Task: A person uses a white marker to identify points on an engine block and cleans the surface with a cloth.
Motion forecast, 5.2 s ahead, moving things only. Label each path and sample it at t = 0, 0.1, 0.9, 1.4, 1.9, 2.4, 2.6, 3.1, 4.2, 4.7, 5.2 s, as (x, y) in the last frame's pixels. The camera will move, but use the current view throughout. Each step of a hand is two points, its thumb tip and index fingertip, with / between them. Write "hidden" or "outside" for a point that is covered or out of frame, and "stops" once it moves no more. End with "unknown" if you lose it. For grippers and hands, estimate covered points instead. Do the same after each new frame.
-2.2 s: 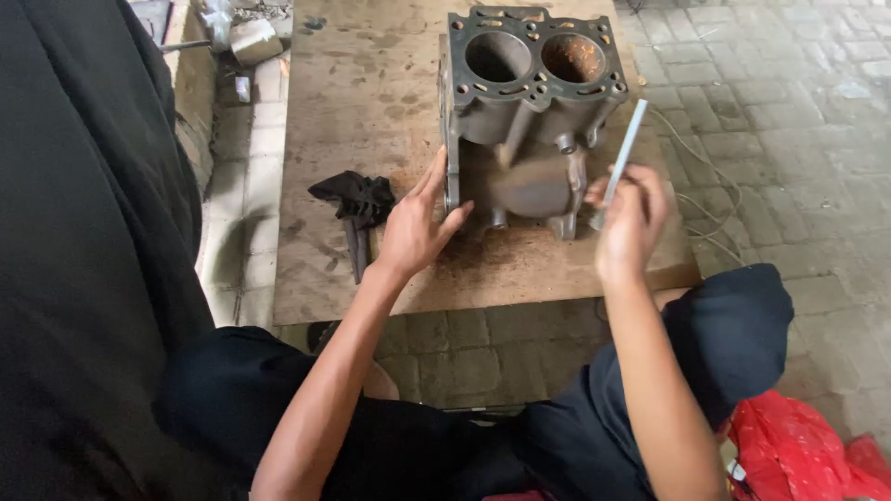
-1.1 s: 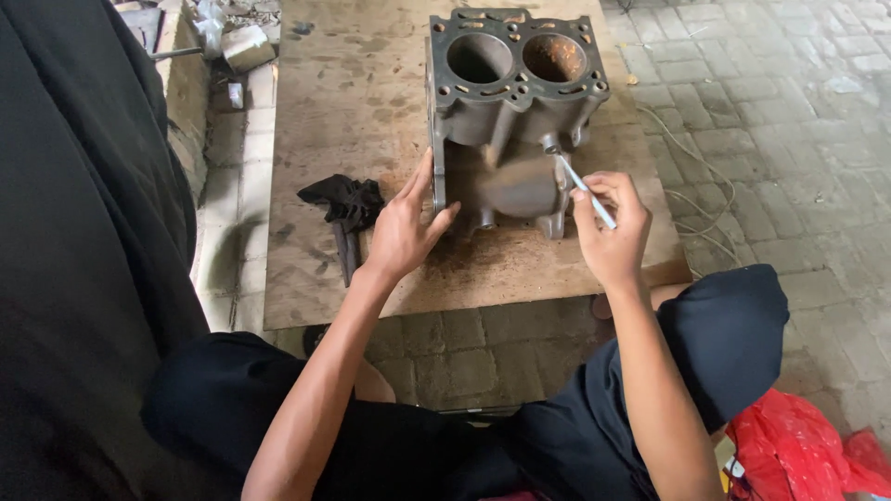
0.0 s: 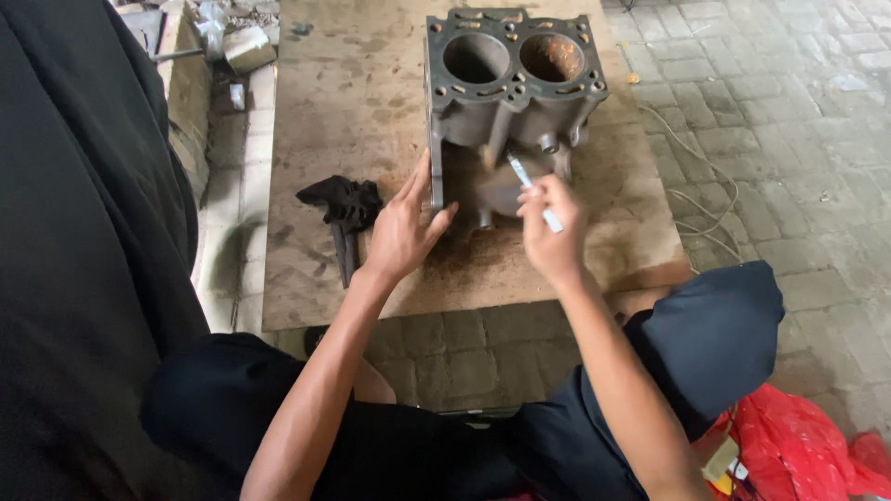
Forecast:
small white-handled brush: (533, 192) (541, 184) (576, 186) (580, 198) (560, 201) (605, 214) (609, 220) (600, 227) (584, 230) (585, 238) (584, 242)
dark cleaning cloth: (343, 200) (343, 200) (343, 200) (343, 200) (343, 200) (349, 198) (342, 180) (449, 157) (451, 178) (354, 211) (434, 217)
left hand: (456, 207)/(430, 146) (455, 206)/(430, 145) (455, 210)/(428, 147) (460, 215)/(432, 148) (451, 216)/(434, 164) (345, 194)/(336, 188) (308, 150)/(307, 157) (473, 223)/(469, 172) (447, 234)/(464, 210) (324, 204)/(320, 187) (390, 198)/(403, 195)
right hand: (536, 187)/(523, 200) (542, 178)/(531, 194) (581, 183)/(570, 203) (588, 196)/(583, 214) (563, 202)/(553, 218) (608, 212)/(597, 230) (615, 219)/(600, 236) (604, 224)/(595, 241) (587, 225)/(581, 245) (592, 235)/(589, 259) (588, 236)/(583, 264)

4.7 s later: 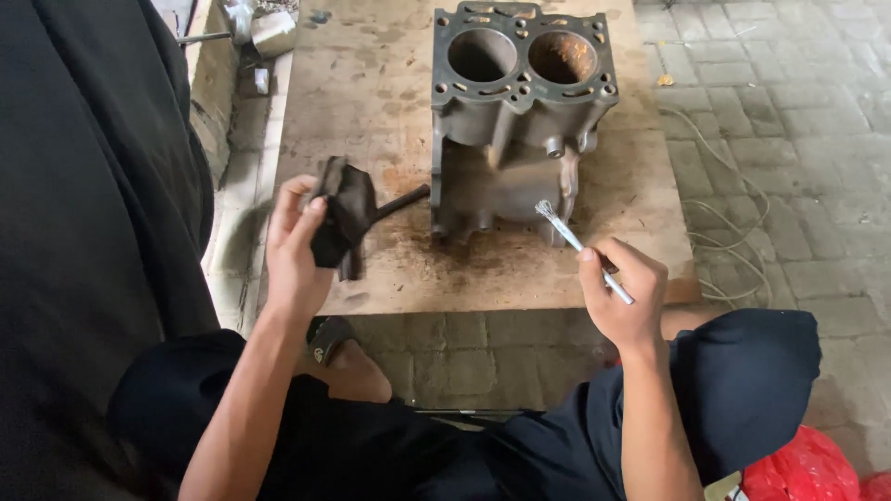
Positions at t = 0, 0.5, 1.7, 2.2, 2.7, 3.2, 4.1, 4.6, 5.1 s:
small white-handled brush: (585, 252) (582, 256) (572, 259) (559, 258) (562, 259) (556, 257) (565, 260) (579, 250) (578, 261)
dark cleaning cloth: (343, 212) (422, 223) (449, 193) (451, 186) (449, 192) (441, 218) (457, 189) (452, 188) (448, 207)
left hand: (317, 201)/(314, 184) (383, 199)/(397, 196) (476, 221)/(482, 190) (464, 227)/(473, 188) (477, 227)/(482, 202) (463, 289)/(468, 242) (515, 239)/(478, 175) (464, 238)/(486, 183) (483, 264)/(482, 195)
right hand: (592, 250)/(587, 274) (586, 251)/(579, 279) (574, 255)/(570, 275) (560, 255)/(556, 272) (565, 253)/(562, 274) (559, 254)/(556, 273) (566, 251)/(566, 274) (582, 245)/(578, 266) (582, 257)/(577, 276)

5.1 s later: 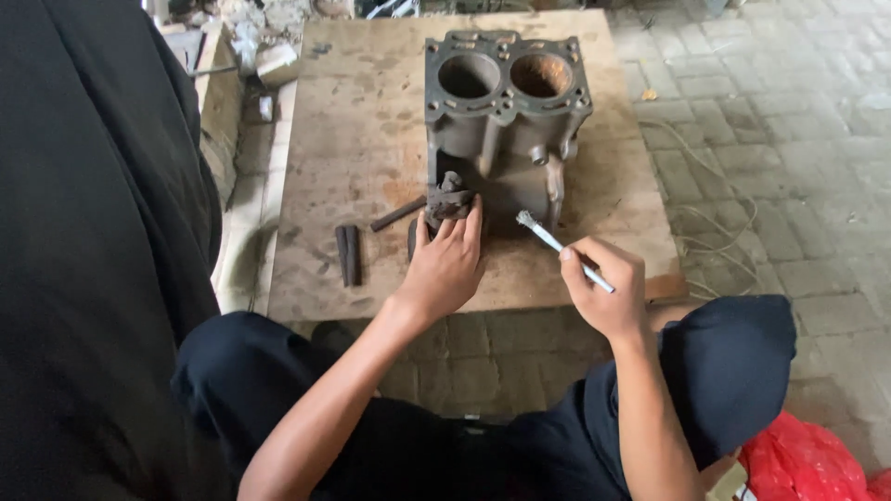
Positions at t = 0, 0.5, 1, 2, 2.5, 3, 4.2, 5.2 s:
small white-handled brush: (565, 252) (558, 252) (561, 250) (557, 253) (558, 253) (559, 249) (577, 246) (587, 245)
dark cleaning cloth: (444, 206) (440, 172) (448, 173) (437, 196) (442, 180) (443, 180) (456, 187) (499, 185)
left hand: (479, 262)/(476, 198) (470, 231)/(470, 192) (480, 243)/(477, 190) (469, 284)/(468, 241) (465, 237)/(475, 173) (472, 252)/(484, 182) (492, 246)/(515, 196) (512, 243)/(537, 206)
right hand: (568, 248)/(565, 266) (560, 246)/(561, 266) (562, 243)/(563, 262) (559, 246)/(559, 268) (560, 246)/(562, 266) (563, 240)/(562, 263) (579, 239)/(578, 260) (589, 238)/(584, 262)

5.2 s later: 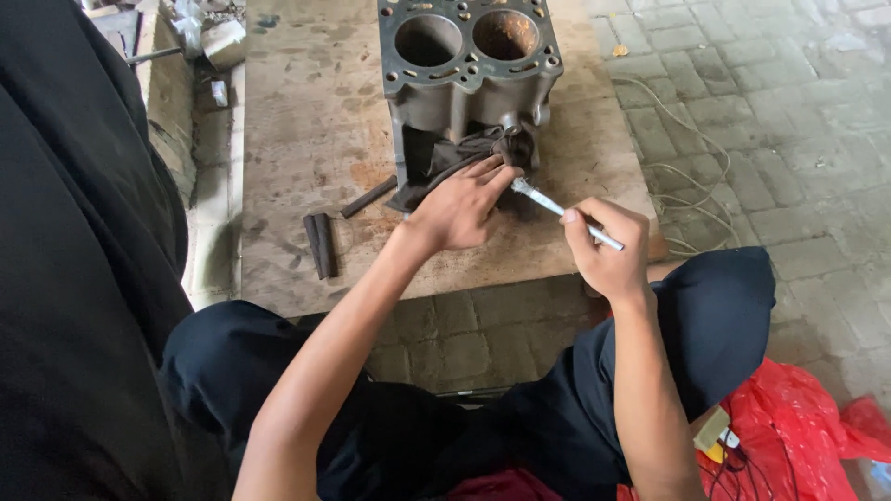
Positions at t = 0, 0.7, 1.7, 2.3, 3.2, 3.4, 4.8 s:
small white-handled brush: (568, 214) (608, 208) (598, 212) (592, 214) (582, 216) (576, 216) (578, 210)
dark cleaning cloth: (473, 159) (455, 176) (368, 175) (424, 172) (422, 174) (443, 176) (488, 154)
left hand: (491, 218)/(514, 177) (447, 210)/(465, 179) (335, 156)/(324, 128) (443, 173)/(444, 178) (485, 224)/(453, 186) (488, 225)/(474, 188) (523, 213)/(521, 149)
right hand: (569, 207)/(566, 232) (616, 208)/(603, 223) (603, 208)/(593, 227) (599, 211)/(591, 230) (589, 211)/(586, 236) (583, 210)/(579, 235) (582, 204)/(580, 229)

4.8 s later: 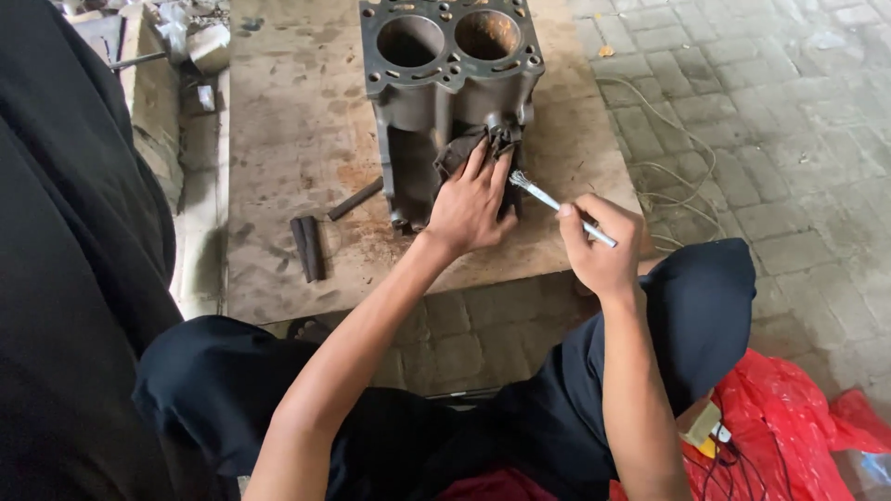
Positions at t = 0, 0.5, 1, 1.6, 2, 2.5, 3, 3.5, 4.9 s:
small white-handled brush: (564, 209) (557, 209) (574, 211) (583, 213) (570, 213) (572, 211) (568, 213) (568, 210) (574, 215)
dark cleaning cloth: (475, 154) (471, 157) (462, 168) (465, 169) (458, 170) (485, 155) (475, 171) (485, 154) (483, 160)
left hand: (511, 213)/(507, 149) (490, 217)/(503, 171) (481, 233)/(491, 194) (524, 207)/(484, 164) (500, 228)/(490, 173) (519, 216)/(522, 164) (499, 229)/(512, 186) (503, 200)/(519, 164) (513, 212)/(503, 179)
right hand: (568, 203)/(566, 228) (560, 203)/(561, 232) (580, 208)/(575, 229) (588, 212)/(584, 234) (574, 207)/(573, 234) (578, 205)/(580, 234) (573, 205)/(573, 234) (575, 205)/(574, 233) (581, 210)/(576, 233)

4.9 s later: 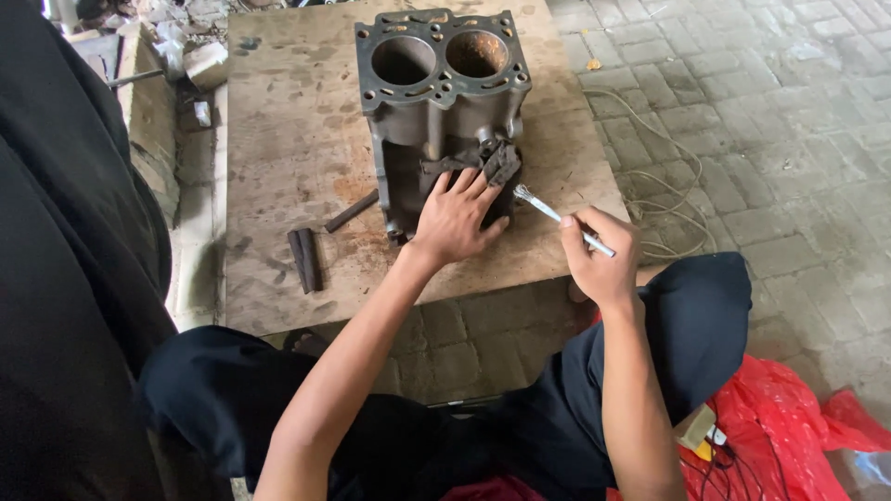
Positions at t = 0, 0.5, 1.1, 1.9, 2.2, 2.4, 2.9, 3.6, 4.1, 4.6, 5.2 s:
dark cleaning cloth: (476, 170) (476, 162) (460, 186) (468, 180) (435, 189) (425, 185) (421, 187) (459, 183) (469, 171) (433, 180) (425, 184)
left hand: (506, 220)/(496, 188) (499, 216)/(497, 191) (488, 232)/(486, 212) (499, 230)/(509, 182) (451, 243)/(450, 201) (455, 240)/(431, 206) (449, 235)/(430, 211) (490, 249)/(480, 198) (493, 223)/(491, 190) (455, 233)/(449, 197) (475, 230)/(441, 199)

